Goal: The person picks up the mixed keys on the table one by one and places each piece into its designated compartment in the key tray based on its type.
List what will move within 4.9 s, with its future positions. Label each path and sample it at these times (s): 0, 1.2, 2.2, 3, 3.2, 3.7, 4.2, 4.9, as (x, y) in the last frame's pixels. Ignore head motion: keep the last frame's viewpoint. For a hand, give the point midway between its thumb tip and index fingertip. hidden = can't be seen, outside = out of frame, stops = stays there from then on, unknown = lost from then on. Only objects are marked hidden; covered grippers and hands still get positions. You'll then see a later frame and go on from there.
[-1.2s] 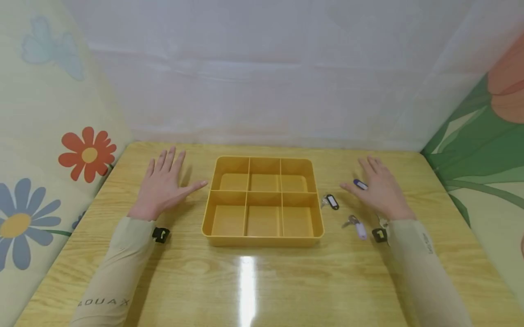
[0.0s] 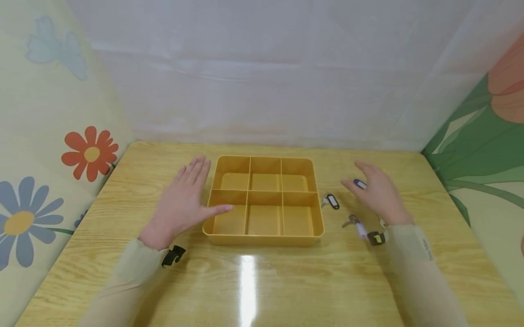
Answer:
yellow six-compartment tray: (264, 198) (266, 202) (268, 213) stops
key with black tag: (332, 202) (332, 202) (330, 199) (332, 199) (332, 199) (335, 197) (336, 193) (337, 189)
left hand: (210, 183) (220, 209) (220, 222) stops
right hand: (341, 171) (324, 190) (323, 199) (324, 196) (324, 194) (327, 192) (328, 189) (330, 185)

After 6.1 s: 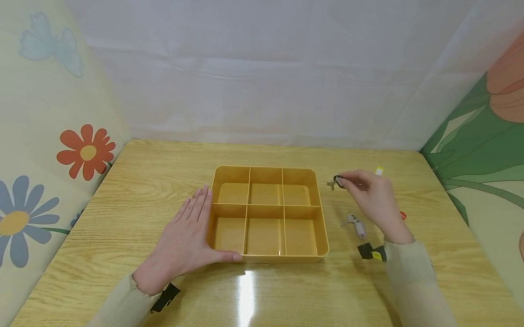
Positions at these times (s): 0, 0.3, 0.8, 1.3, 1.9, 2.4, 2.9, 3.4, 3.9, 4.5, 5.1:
key with black tag: (337, 183) (338, 182) (337, 181) (335, 181) (331, 180) (326, 178) (322, 176) (322, 175) (319, 176) (314, 179) (308, 181)
right hand: (332, 179) (332, 178) (332, 177) (330, 178) (326, 177) (319, 175) (315, 173) (315, 171) (312, 172) (306, 176) (299, 177)

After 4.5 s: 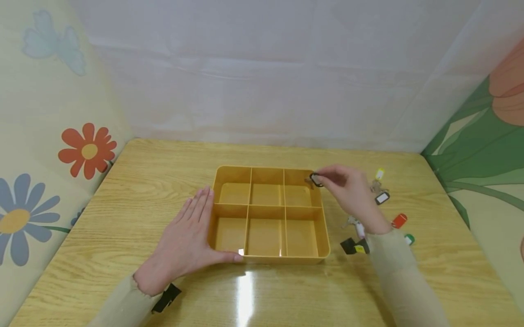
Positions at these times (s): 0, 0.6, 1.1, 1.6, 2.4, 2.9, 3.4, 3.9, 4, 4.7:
key with black tag: (315, 180) (309, 182) (291, 193) stops
right hand: (308, 177) (301, 178) (304, 171) (306, 171) (313, 172) (319, 174) (326, 176) (334, 177) (337, 176) (351, 175)

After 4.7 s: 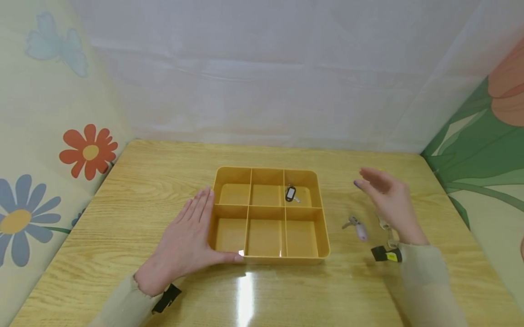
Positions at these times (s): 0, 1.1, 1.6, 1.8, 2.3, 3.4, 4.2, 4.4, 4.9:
right hand: (351, 175) (367, 171) (376, 170) (380, 169) (386, 170) (387, 176) (379, 186) (378, 188) (371, 193)

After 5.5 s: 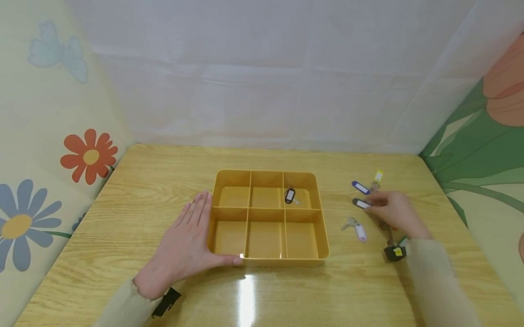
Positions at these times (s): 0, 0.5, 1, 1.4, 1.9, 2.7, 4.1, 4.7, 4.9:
key with black tag: (361, 203) (360, 203) (360, 202) (360, 198) (361, 195) (363, 191) (361, 186) stops
right hand: (356, 204) (354, 204) (353, 202) (356, 199) (356, 195) (358, 191) (355, 186) stops

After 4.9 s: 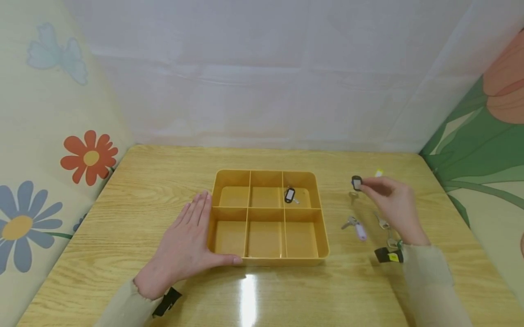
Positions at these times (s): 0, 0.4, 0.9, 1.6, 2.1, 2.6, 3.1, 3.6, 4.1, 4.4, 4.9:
key with black tag: (356, 184) (353, 183) (349, 180) (342, 178) (339, 176) (339, 176) (337, 175) (333, 175) (329, 176) (327, 176) (320, 178)
right hand: (351, 185) (349, 183) (344, 179) (338, 177) (336, 175) (335, 176) (333, 175) (330, 175) (326, 176) (323, 176) (316, 177)

